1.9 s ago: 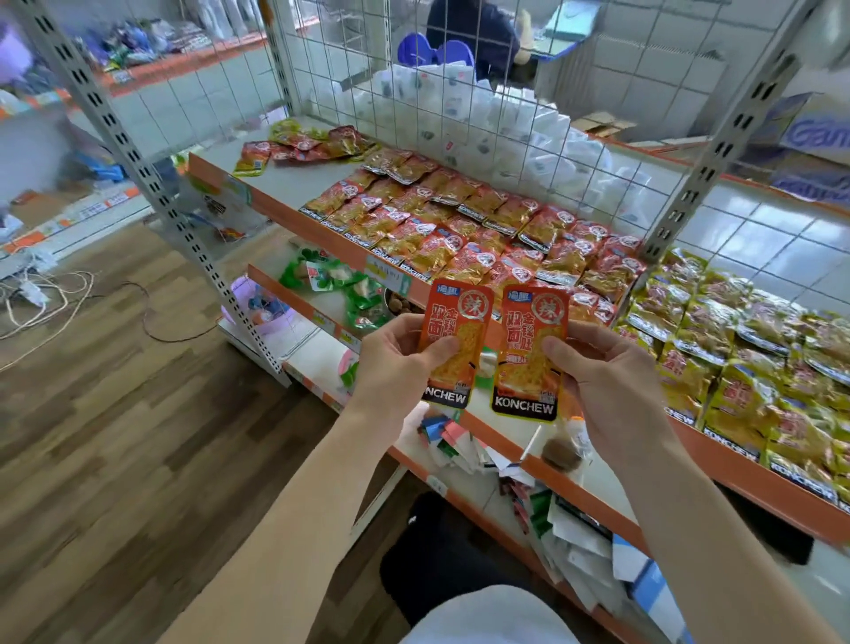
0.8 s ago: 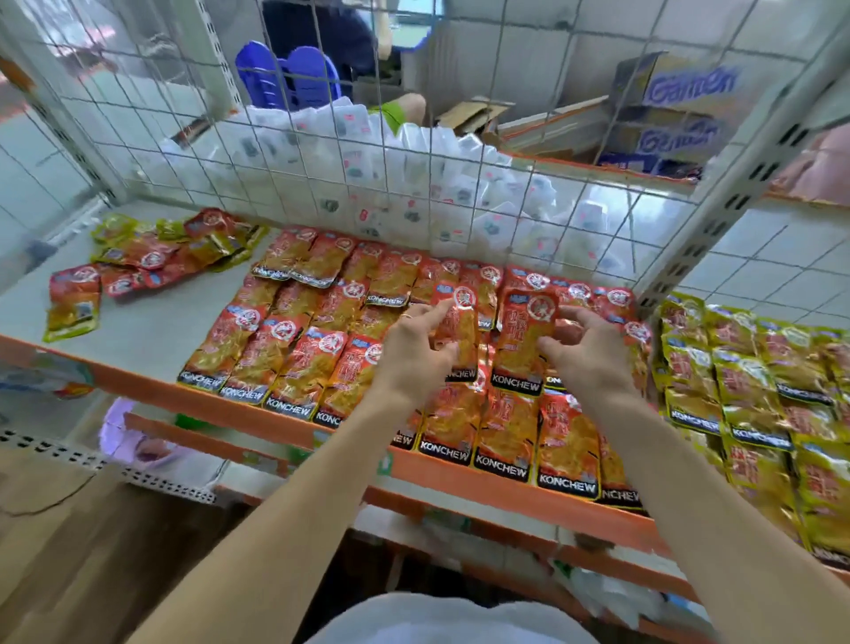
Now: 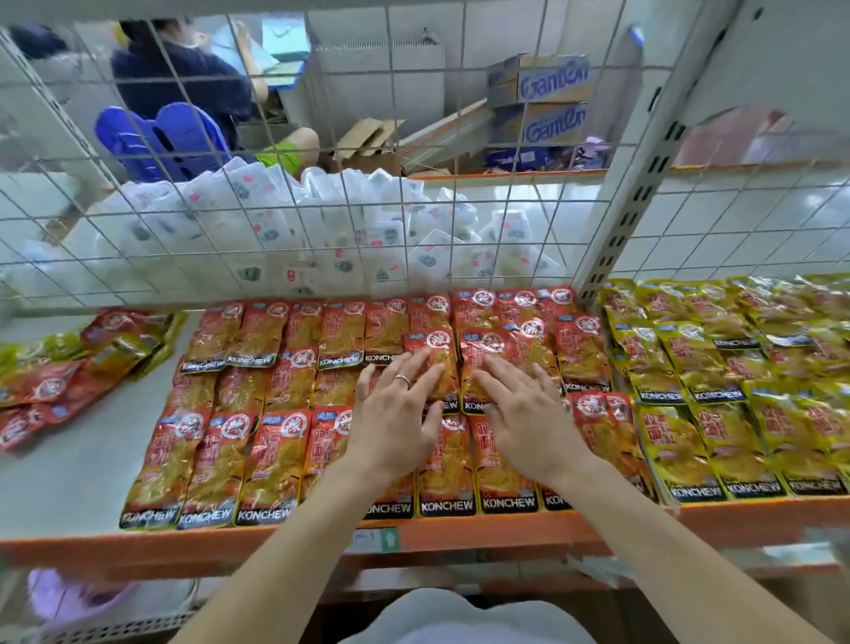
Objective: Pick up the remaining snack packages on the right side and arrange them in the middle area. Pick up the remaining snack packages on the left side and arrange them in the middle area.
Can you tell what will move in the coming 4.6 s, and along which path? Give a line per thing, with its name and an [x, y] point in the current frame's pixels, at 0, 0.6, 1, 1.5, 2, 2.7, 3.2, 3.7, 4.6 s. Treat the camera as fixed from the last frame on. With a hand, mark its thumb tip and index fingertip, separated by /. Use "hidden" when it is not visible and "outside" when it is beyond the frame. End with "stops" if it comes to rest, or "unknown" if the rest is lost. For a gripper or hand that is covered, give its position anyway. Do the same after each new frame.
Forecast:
red Konchew snack packet: [33, 384] [33, 384] [33, 384] [33, 384] [33, 384] [33, 384] [33, 384] [36, 387] outside
yellow Konchew snack packet: hidden hidden hidden hidden [72, 345] [72, 345] [72, 345] [64, 346] [26, 348]
left hand: [441, 397]/[441, 353] [441, 399]/[443, 363] [415, 394]/[408, 352] [234, 468]/[212, 429] [23, 493]/[13, 461] outside [1, 441]/[23, 391] [23, 426]/[13, 415] outside
right hand: [490, 405]/[473, 362] [495, 407]/[468, 365] [481, 387]/[457, 345] [284, 436]/[270, 379] [78, 465]/[73, 412] [33, 428]/[31, 372] [54, 365]/[17, 326] [71, 349]/[34, 325] outside/[6, 347]

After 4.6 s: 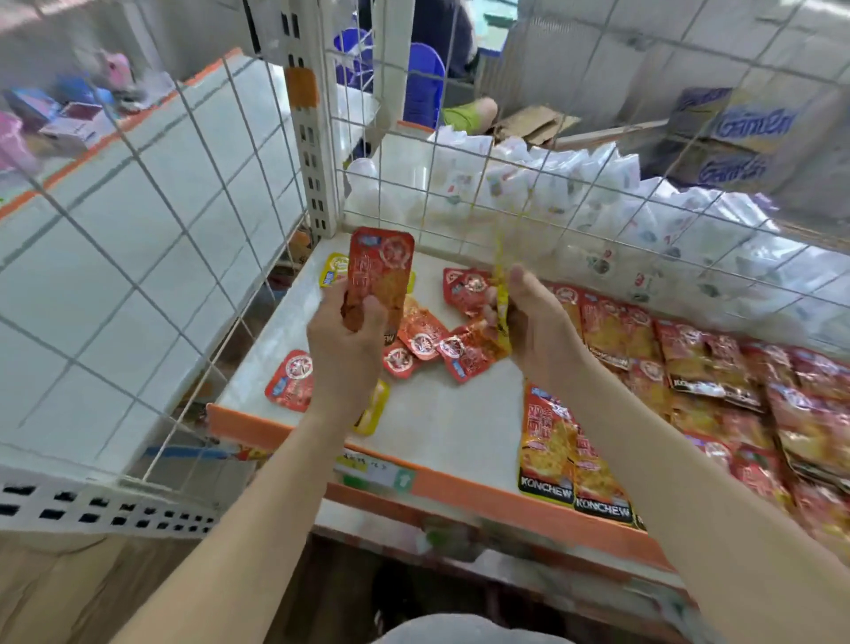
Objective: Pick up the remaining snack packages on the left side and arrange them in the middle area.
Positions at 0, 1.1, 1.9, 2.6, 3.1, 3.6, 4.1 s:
red Konchew snack packet: [377, 281] outside outside outside outside outside outside
yellow Konchew snack packet: [501, 295] outside outside outside outside outside outside
left hand: [372, 297]/[378, 299] outside outside outside outside outside outside
right hand: [498, 261]/[490, 289] outside outside outside outside outside outside

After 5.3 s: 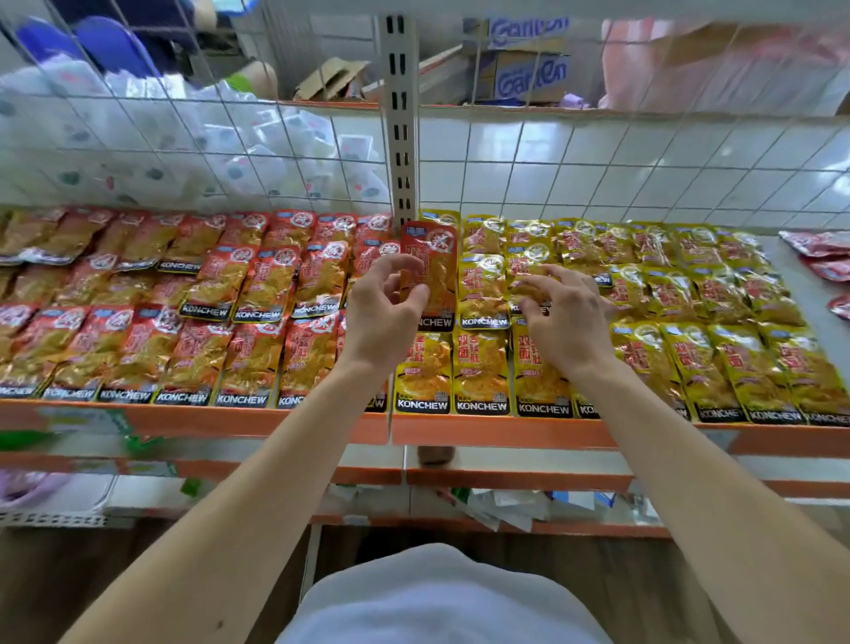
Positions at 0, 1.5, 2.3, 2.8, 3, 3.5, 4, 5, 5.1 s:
red Konchew snack packet: [428, 275] [176, 278] stops
left hand: [423, 286]/[423, 265] [174, 300]/[173, 277] [245, 309]/[262, 271] [244, 303]/[261, 266] [227, 304]/[238, 262] [70, 382]/[66, 323] outside outside outside
right hand: [520, 297]/[523, 276] [199, 307]/[215, 267] [286, 304]/[309, 265] [280, 307]/[304, 266] [256, 302]/[288, 256] [108, 385]/[136, 311] outside outside outside

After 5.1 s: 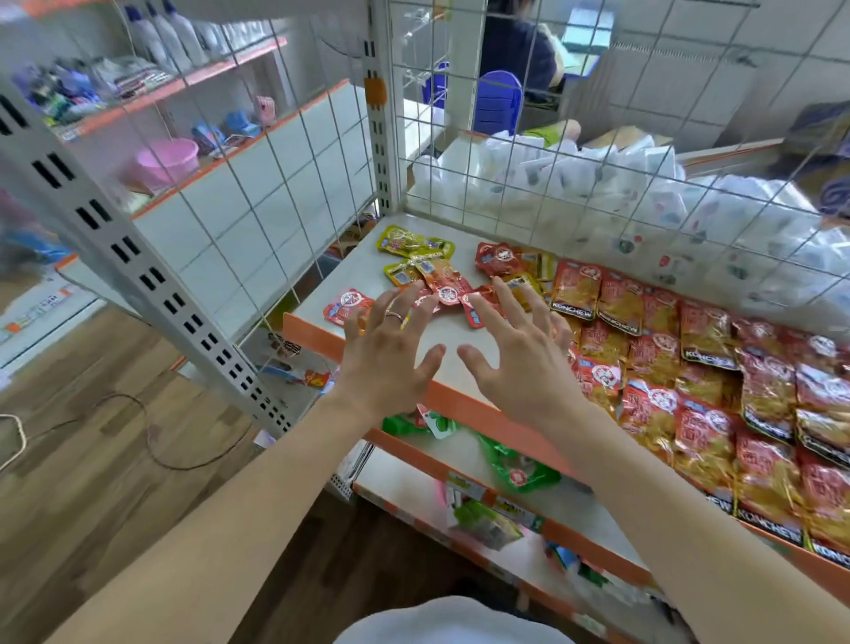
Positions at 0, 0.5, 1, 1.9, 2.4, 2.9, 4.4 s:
red Konchew snack packet: [442, 280] [442, 280] [442, 280] [368, 273] [370, 275] [376, 278] [711, 524]
yellow Konchew snack packet: [414, 244] [414, 244] [414, 244] [413, 245] [409, 234] [473, 289] outside
left hand: [440, 346]/[430, 298] [418, 309]/[402, 267] [406, 288]/[404, 259] [368, 267]/[373, 263] [370, 262]/[374, 270] [380, 273]/[380, 273] [734, 547]/[731, 515]
right hand: [460, 341]/[472, 291] [442, 325]/[452, 280] [446, 309]/[449, 274] [425, 249]/[430, 237] [429, 234]/[420, 228] [452, 290]/[453, 275] outside

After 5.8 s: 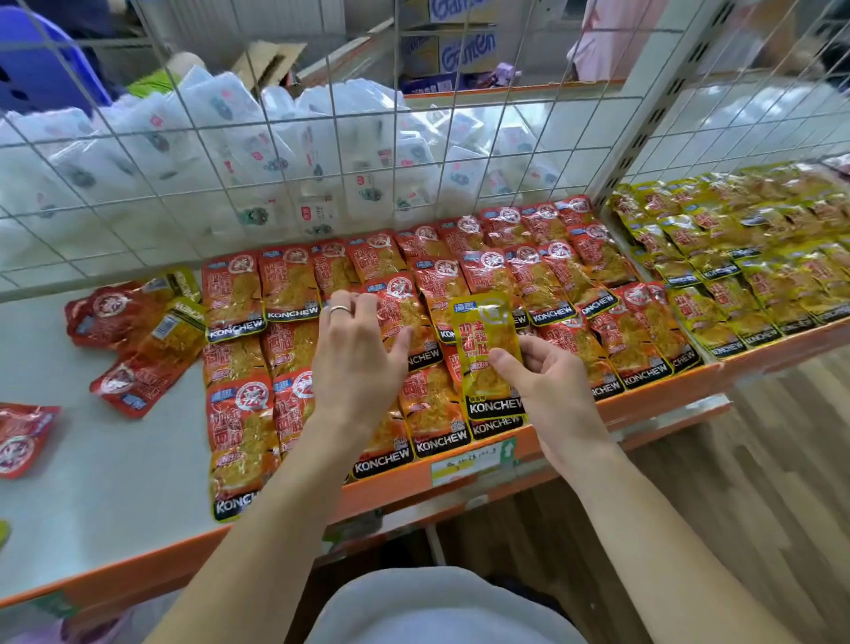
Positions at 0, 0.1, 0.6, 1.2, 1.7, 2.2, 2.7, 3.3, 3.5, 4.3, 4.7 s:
yellow Konchew snack packet: [487, 356] [492, 357] [533, 354] [840, 368] outside outside [842, 278] [794, 247] [771, 244] [753, 236] [758, 232]
left hand: [410, 329]/[374, 305] [420, 344]/[396, 309] [466, 347]/[446, 308] [813, 402]/[764, 339] outside outside [846, 294]/[791, 263] [790, 269]/[755, 243] [782, 271]/[746, 244] [789, 268]/[740, 251] [782, 270]/[739, 255]
right hand: [491, 351]/[485, 345] [496, 350]/[490, 345] [543, 346]/[541, 339] outside outside outside outside [835, 235]/[832, 209] [810, 234]/[793, 217] [781, 252]/[772, 232] [779, 261]/[766, 231]

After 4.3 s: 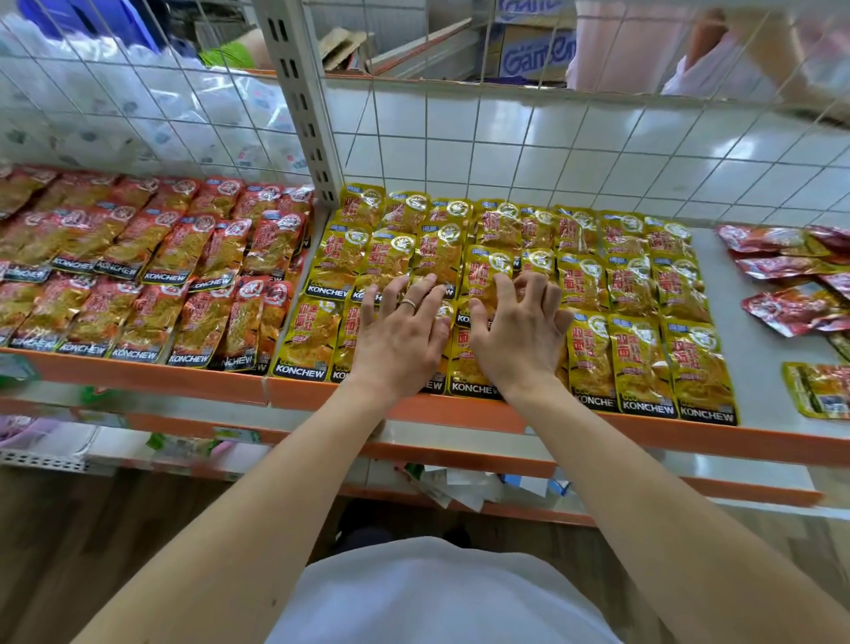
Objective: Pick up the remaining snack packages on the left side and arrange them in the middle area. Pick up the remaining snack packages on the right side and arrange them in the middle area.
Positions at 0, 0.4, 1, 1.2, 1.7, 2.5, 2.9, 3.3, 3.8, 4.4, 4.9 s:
red Konchew snack packet: [790, 308] [790, 308] [790, 308] [790, 308] [790, 308] [790, 308] [790, 308] [790, 308] [790, 308] [790, 308] outside
left hand: [444, 316]/[439, 287] [444, 317]/[438, 292] [444, 313]/[437, 296] [441, 308]/[433, 286] [450, 319]/[446, 279] [387, 515]/[370, 435] [499, 578]/[475, 486] [645, 490]/[625, 414] [844, 383]/[797, 325] [820, 351]/[803, 301] [824, 322]/[798, 315]
right hand: [478, 301]/[501, 280] [469, 310]/[487, 274] [464, 319]/[477, 278] [472, 309]/[485, 269] [496, 328]/[507, 282] [469, 514]/[474, 432] [590, 578]/[602, 484] [721, 497]/[728, 418] [838, 376]/[830, 321] outside outside

